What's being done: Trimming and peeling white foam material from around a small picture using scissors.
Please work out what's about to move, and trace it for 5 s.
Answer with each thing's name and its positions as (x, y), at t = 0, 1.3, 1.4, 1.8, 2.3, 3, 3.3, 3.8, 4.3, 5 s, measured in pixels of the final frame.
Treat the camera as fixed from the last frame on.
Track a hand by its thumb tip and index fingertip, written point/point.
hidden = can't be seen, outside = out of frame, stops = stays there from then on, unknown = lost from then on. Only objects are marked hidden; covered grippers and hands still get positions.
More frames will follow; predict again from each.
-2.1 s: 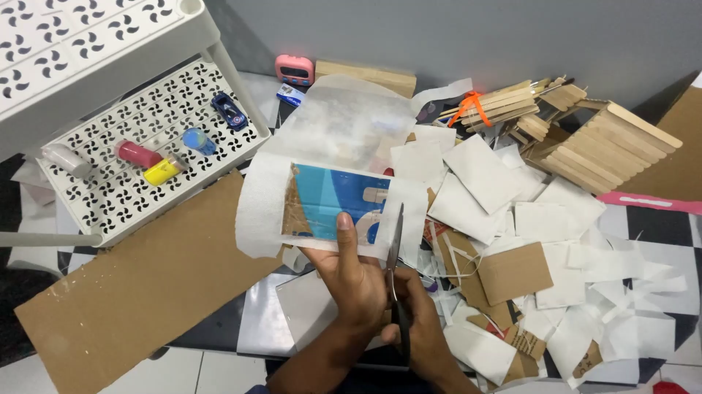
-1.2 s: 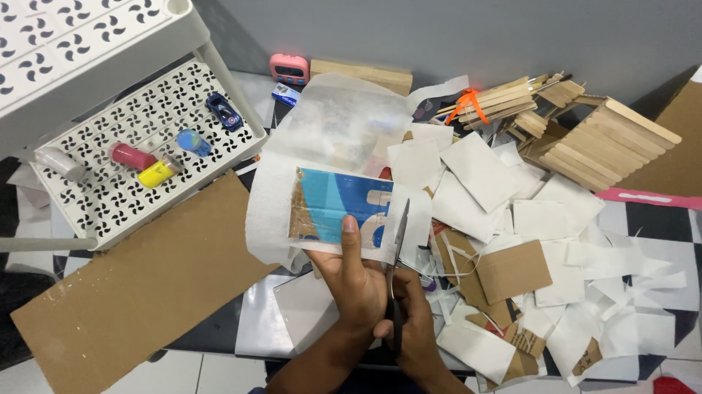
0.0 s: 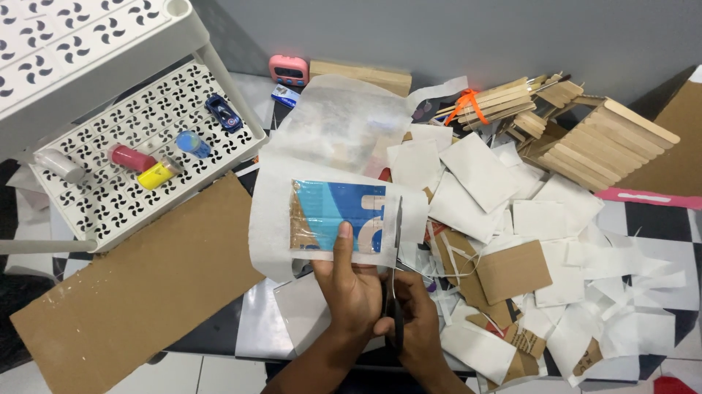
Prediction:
blue cardboard picture with white foam backing: (338, 217) (337, 229) (336, 229) (338, 232) (342, 235) (327, 232) (336, 237) stops
black-handled scissors: (394, 276) (397, 272) (395, 271) (397, 269) (400, 265) (447, 288) (447, 287) (445, 285) (443, 281) (439, 279)
left hand: (341, 229)/(313, 203) (342, 240)/(310, 213) (340, 238)/(310, 212) (342, 242)/(315, 218) (346, 245)/(318, 222) (327, 245)/(310, 209) (337, 250)/(319, 204) (335, 251)/(317, 206) (333, 252)/(312, 208) (334, 253)/(315, 212)
right hand: (379, 330)/(382, 279) (382, 322)/(386, 275) (381, 322)/(385, 275) (382, 321)/(388, 277) (384, 310)/(393, 270) (480, 348)/(442, 295) (465, 345)/(443, 297) (459, 343)/(442, 294) (453, 333)/(447, 280) (450, 331)/(466, 278)

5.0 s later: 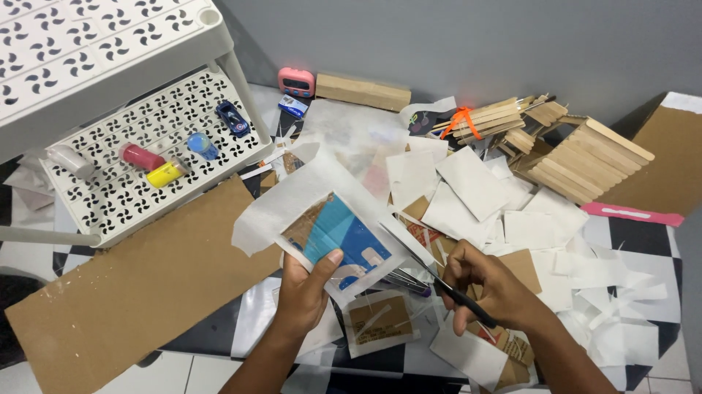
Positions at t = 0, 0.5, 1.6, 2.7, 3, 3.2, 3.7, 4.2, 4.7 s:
blue cardboard picture with white foam backing: (336, 241) (344, 244) (352, 248) (360, 259) (344, 250) (332, 230) (363, 241) (349, 255) (343, 256)
black-handled scissors: (437, 279) (435, 276) (433, 269) (441, 263) (438, 272) (465, 300) (460, 311) (420, 282) (408, 277)
left hand: (336, 251)/(319, 213) (342, 255)/(328, 216) (352, 259)/(337, 220) (360, 272)/(340, 231) (346, 263)/(326, 227) (329, 239)/(316, 205) (360, 246)/(357, 203) (345, 262)/(336, 223) (340, 264)/(326, 223)
right hand: (447, 328)/(462, 278) (437, 316)/(464, 274) (442, 316)/(465, 268) (467, 313)/(466, 261) (459, 323)/(459, 269) (529, 345)/(477, 310) (521, 361)/(454, 331) (450, 338)/(413, 285) (428, 336)/(403, 281)

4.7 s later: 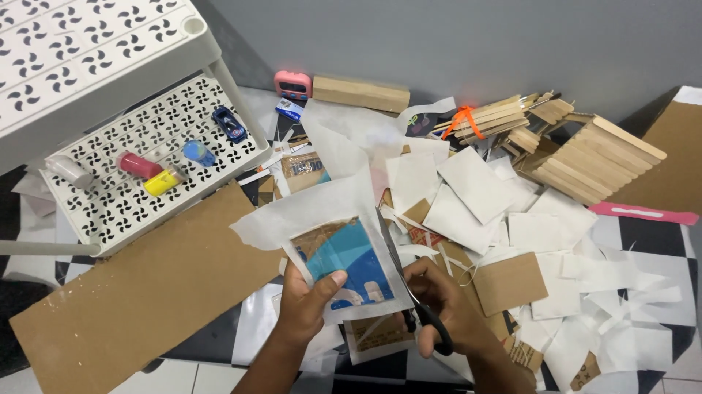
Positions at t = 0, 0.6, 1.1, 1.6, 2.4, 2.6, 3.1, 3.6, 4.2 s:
blue cardboard picture with white foam backing: (342, 264) (343, 264) (343, 262) (349, 266) (359, 273) (359, 280) (369, 279) (346, 279) (319, 307)
black-handled scissors: (408, 287) (409, 285) (406, 279) (410, 277) (413, 272) (429, 278) (420, 276) (428, 307) (441, 314)
left hand: (339, 272)/(325, 230) (340, 274)/(325, 230) (339, 272)/(323, 231) (345, 275)/(333, 233) (353, 281)/(338, 239) (354, 287)/(344, 246) (362, 287)/(351, 249) (338, 285)/(333, 245) (305, 308)/(324, 258)
right hand: (428, 349)/(403, 289) (431, 348)/(411, 288) (425, 340)/(408, 284) (428, 335)/(409, 280) (438, 335)/(417, 276) (462, 343)/(434, 281) (438, 339)/(416, 278) (479, 375)/(416, 313) (508, 369)/(446, 324)

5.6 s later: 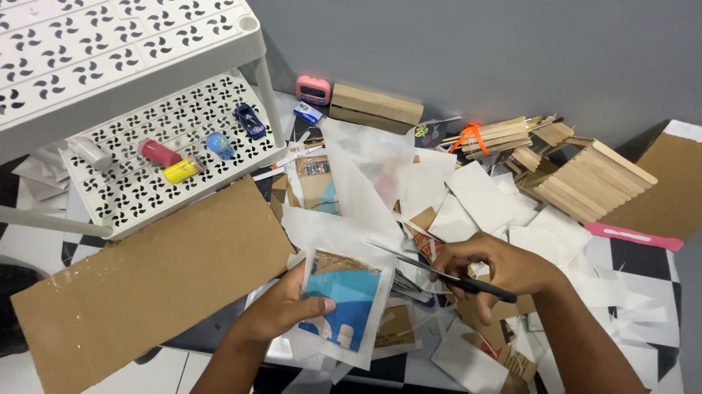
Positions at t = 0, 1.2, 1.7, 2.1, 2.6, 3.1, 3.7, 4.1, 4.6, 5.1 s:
blue cardboard picture with white foam backing: (340, 300) (346, 298) (346, 299) (349, 299) (349, 301) (353, 304) (356, 307) (358, 310) (363, 316) (366, 319)
black-handled scissors: (441, 274) (448, 272) (448, 272) (446, 269) (443, 269) (438, 270) (433, 270) (430, 270) (425, 270) (420, 269)
left hand: (331, 298)/(343, 260) (338, 298)/(349, 255) (340, 299)/(351, 255) (342, 298)/(353, 257) (345, 301)/(351, 254) (346, 304)/(357, 264) (349, 308)/(352, 259) (352, 310)/(367, 267) (358, 315)/(374, 278) (359, 318)/(376, 282)
right hand: (480, 320)/(435, 284) (476, 319)/(446, 283) (482, 319)/(447, 283) (471, 313)/(446, 279) (468, 316)/(449, 279) (464, 315)/(442, 277) (462, 315)/(436, 276) (457, 313)/(434, 278) (455, 315)/(429, 277) (448, 313)/(423, 277)

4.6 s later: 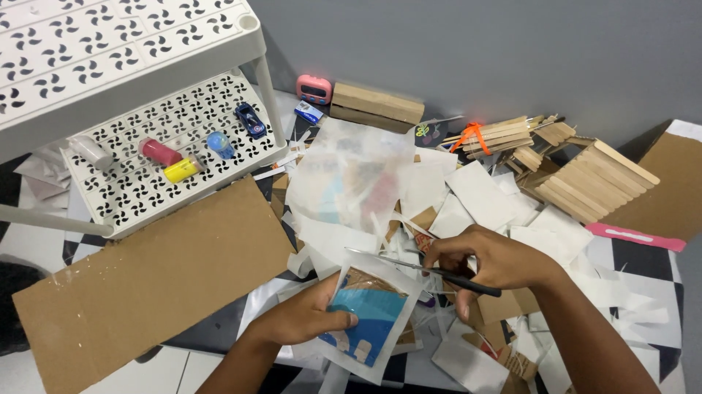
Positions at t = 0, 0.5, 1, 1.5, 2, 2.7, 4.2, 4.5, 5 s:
blue cardboard picture with white foam backing: (363, 315) (366, 319) (366, 322) (370, 297) (389, 273) (396, 274) (411, 284) stops
black-handled scissors: (426, 269) (420, 268) (414, 269) (456, 274) (403, 322) stops
left hand: (358, 314)/(374, 277) (359, 318)/(376, 282) (361, 324)/(378, 300) (364, 297)/(374, 268) (392, 282)/(394, 257) (394, 282)/(397, 272) (402, 298)/(380, 319) (401, 302)/(380, 322) (402, 301)/(392, 311)
right hand: (455, 314)/(429, 276) (448, 313)/(423, 276) (438, 311)/(425, 278) (481, 338)/(453, 288) (424, 370)/(397, 344) (390, 371)/(388, 337) (414, 378)/(389, 336) (411, 377)/(390, 338) (419, 378)/(393, 335)

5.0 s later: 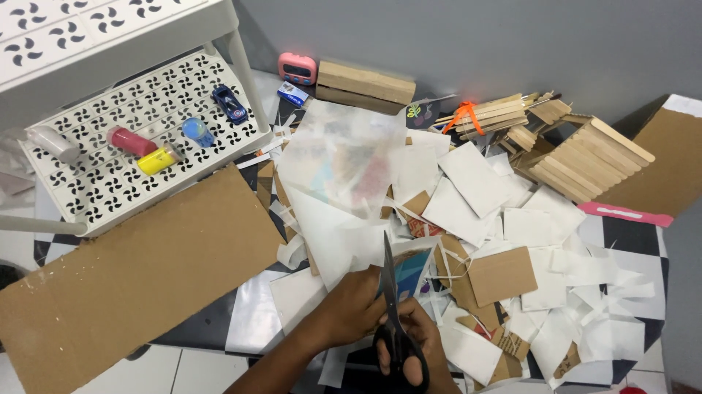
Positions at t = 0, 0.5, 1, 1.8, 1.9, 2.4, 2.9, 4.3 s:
blue cardboard picture with white foam backing: (408, 274) (400, 274) (348, 214) (305, 185) (229, 191) (162, 230) (363, 180) (372, 203)
black-handled scissors: (394, 313) (375, 327) (449, 275) (414, 196) (410, 197) (408, 198) (440, 198) (440, 198)
large translucent white foam sheet: (341, 165) (341, 165) (331, 147) (367, 153) (328, 174) (314, 210) (308, 256) (308, 256)
left hand: (396, 289)/(386, 299) (394, 283)/(379, 242) (345, 216)/(346, 198) (305, 199)/(303, 171) (254, 196)/(236, 160) (178, 241)/(135, 205) (358, 186)/(363, 160) (366, 192)/(362, 201)
right hand: (415, 367)/(387, 323) (398, 369)/(370, 341) (427, 314)/(439, 273) (418, 222)/(424, 190) (417, 224)/(421, 192) (415, 223)/(418, 193) (383, 187)/(386, 176) (381, 193)/(390, 185)

